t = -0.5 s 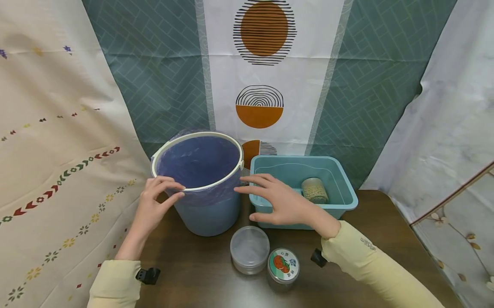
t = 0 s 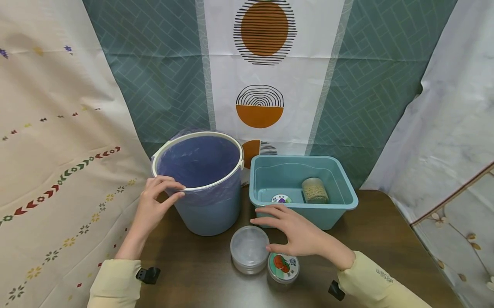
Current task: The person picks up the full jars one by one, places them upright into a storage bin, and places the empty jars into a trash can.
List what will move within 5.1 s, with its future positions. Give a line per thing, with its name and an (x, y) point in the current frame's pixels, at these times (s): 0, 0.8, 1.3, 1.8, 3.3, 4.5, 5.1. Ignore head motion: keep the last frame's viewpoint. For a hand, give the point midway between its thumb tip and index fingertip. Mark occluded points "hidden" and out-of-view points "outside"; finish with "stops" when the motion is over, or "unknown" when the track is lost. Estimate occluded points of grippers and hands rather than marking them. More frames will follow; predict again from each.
clear jar with green and red tomato lid: (283, 269) (283, 269) (283, 272) (285, 272) (275, 228) (228, 159) (209, 143)
right hand: (255, 235) (268, 274) (276, 278) (280, 281) (267, 226) (211, 153) (193, 136)

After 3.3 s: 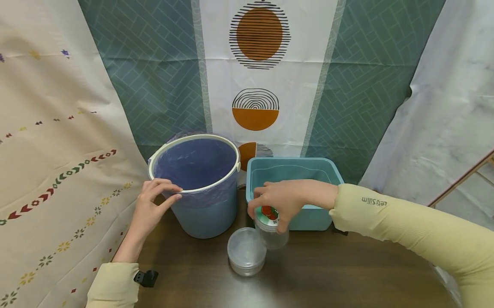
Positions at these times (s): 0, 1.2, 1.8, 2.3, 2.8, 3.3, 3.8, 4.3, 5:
clear jar with green and red tomato lid: (271, 227) (224, 159) (206, 143) (203, 146) (206, 155) (209, 158) (203, 187) stops
right hand: (264, 227) (208, 154) (189, 138) (186, 142) (189, 150) (191, 153) (193, 153) (196, 154) (210, 151)

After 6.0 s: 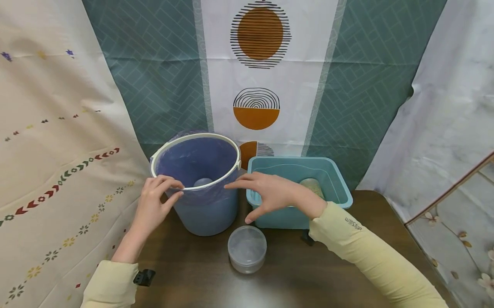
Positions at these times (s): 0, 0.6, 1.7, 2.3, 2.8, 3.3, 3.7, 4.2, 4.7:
wide clear jar with translucent lid: (247, 249) (247, 249) (249, 255) (248, 255) (248, 255) (249, 255) (252, 244) (249, 216) (239, 171)
right hand: (233, 205) (227, 237) (238, 257) (238, 257) (238, 257) (237, 257) (238, 244) (235, 214) (222, 169)

